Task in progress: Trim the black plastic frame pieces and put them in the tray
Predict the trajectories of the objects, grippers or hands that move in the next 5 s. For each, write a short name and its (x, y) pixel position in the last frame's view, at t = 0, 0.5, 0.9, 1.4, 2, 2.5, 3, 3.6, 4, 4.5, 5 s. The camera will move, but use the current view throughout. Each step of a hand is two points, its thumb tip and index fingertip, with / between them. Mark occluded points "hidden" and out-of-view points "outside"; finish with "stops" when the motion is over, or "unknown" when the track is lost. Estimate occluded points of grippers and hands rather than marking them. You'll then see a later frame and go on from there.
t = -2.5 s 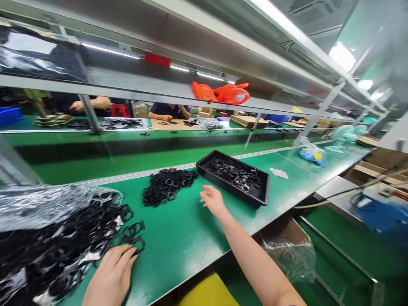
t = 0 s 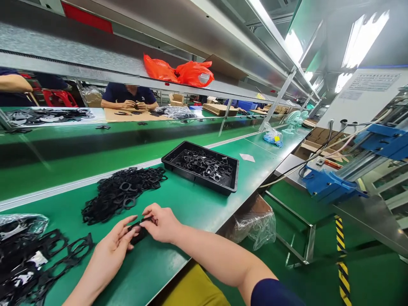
small black ring: (143, 222) (144, 215) (134, 229) (137, 223) (137, 223) (136, 225) (137, 226) (137, 222) (137, 220) (136, 223) (135, 224)
right hand: (142, 226)/(141, 217) (141, 217)/(140, 214) (135, 225)/(134, 226) (139, 225)/(139, 226) (140, 223)/(143, 227) (142, 224)/(140, 225) (143, 223)/(140, 222) (139, 227)/(139, 232) (143, 219)/(142, 216) (142, 223)/(136, 223) (144, 225)/(139, 226)

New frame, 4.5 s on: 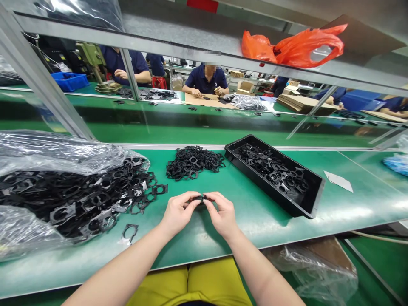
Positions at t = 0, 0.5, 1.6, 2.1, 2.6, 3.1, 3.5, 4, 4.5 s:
left hand: (199, 201)/(203, 198) (199, 201)/(200, 199) (197, 201)/(201, 200) (195, 198)/(196, 197) (196, 199)/(198, 199) (198, 203)/(202, 200) (199, 200)/(196, 198) (198, 203)/(194, 200) (199, 203)/(196, 201)

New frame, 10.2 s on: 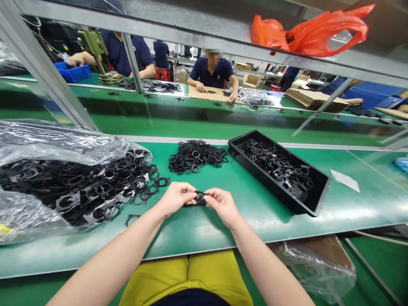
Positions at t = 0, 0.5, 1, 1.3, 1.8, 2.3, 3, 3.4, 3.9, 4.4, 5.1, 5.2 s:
black plastic frame piece: (199, 199) (199, 200) (200, 200) (200, 200) (200, 197) (177, 205) (144, 216) (144, 213) (167, 204) (181, 208) stops
small black ring: (200, 197) (200, 198) (200, 197) (201, 199) (202, 196) (207, 195) (196, 172) (196, 173) (193, 187) (190, 208) (188, 203) (190, 203)
left hand: (199, 195)/(198, 195) (201, 196)/(196, 196) (203, 195)/(197, 196) (202, 194)/(198, 196) (199, 193)/(199, 193) (190, 215)/(191, 212) (149, 222)/(144, 222) (153, 216)/(149, 209) (165, 197)/(167, 201) (180, 205)/(179, 200) (182, 209)/(174, 192) (184, 209)/(178, 194)
right hand: (203, 197)/(203, 197) (204, 196)/(203, 197) (201, 197)/(203, 196) (203, 196)/(203, 197) (203, 198)/(206, 194) (209, 192)/(210, 189) (194, 174)/(198, 176) (193, 174)/(198, 172) (191, 194)/(194, 200) (188, 205)/(190, 206) (191, 204)/(192, 194) (192, 204)/(194, 198)

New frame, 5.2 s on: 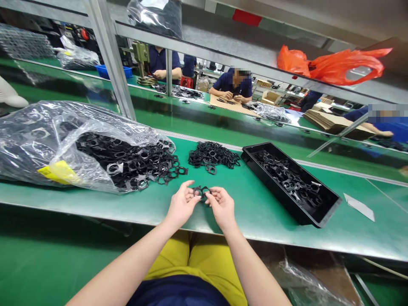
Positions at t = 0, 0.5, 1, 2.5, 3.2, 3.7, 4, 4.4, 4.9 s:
black plastic frame piece: (196, 193) (199, 195) (201, 195) (201, 198) (201, 198) (202, 199) (202, 200) (199, 201) (197, 199)
small black ring: (206, 193) (202, 193) (203, 194) (202, 197) (203, 197) (203, 197) (203, 199) (200, 200) (198, 198)
left hand: (200, 196)/(195, 184) (200, 192)/(201, 190) (201, 197)/(204, 189) (199, 196)/(204, 192) (200, 197)/(204, 193) (200, 198)/(205, 194) (200, 199)/(206, 196) (197, 200)/(199, 196) (195, 200)/(194, 198)
right hand: (208, 194)/(209, 189) (204, 198)/(200, 199) (204, 196)/(204, 196) (206, 197)/(205, 196) (207, 197)/(205, 199) (208, 197)/(206, 198) (209, 196)/(207, 198) (207, 198)/(205, 199) (206, 200)/(203, 201)

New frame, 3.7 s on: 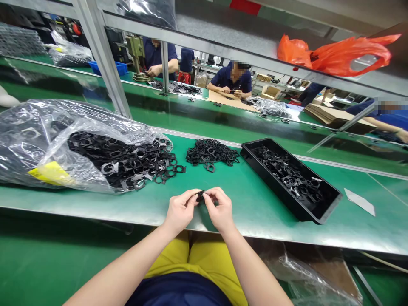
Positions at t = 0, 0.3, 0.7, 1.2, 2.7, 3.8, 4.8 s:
left hand: (197, 196)/(203, 193) (198, 198)/(204, 194) (194, 199)/(197, 195) (192, 199)/(192, 197) (192, 197)/(193, 194) (192, 200)/(194, 196) (195, 209)/(203, 207)
right hand: (206, 195)/(204, 197) (207, 194)/(205, 196) (204, 197)/(202, 197) (203, 199)/(200, 200) (200, 201)/(198, 201) (201, 201)/(197, 201) (199, 198)/(200, 208)

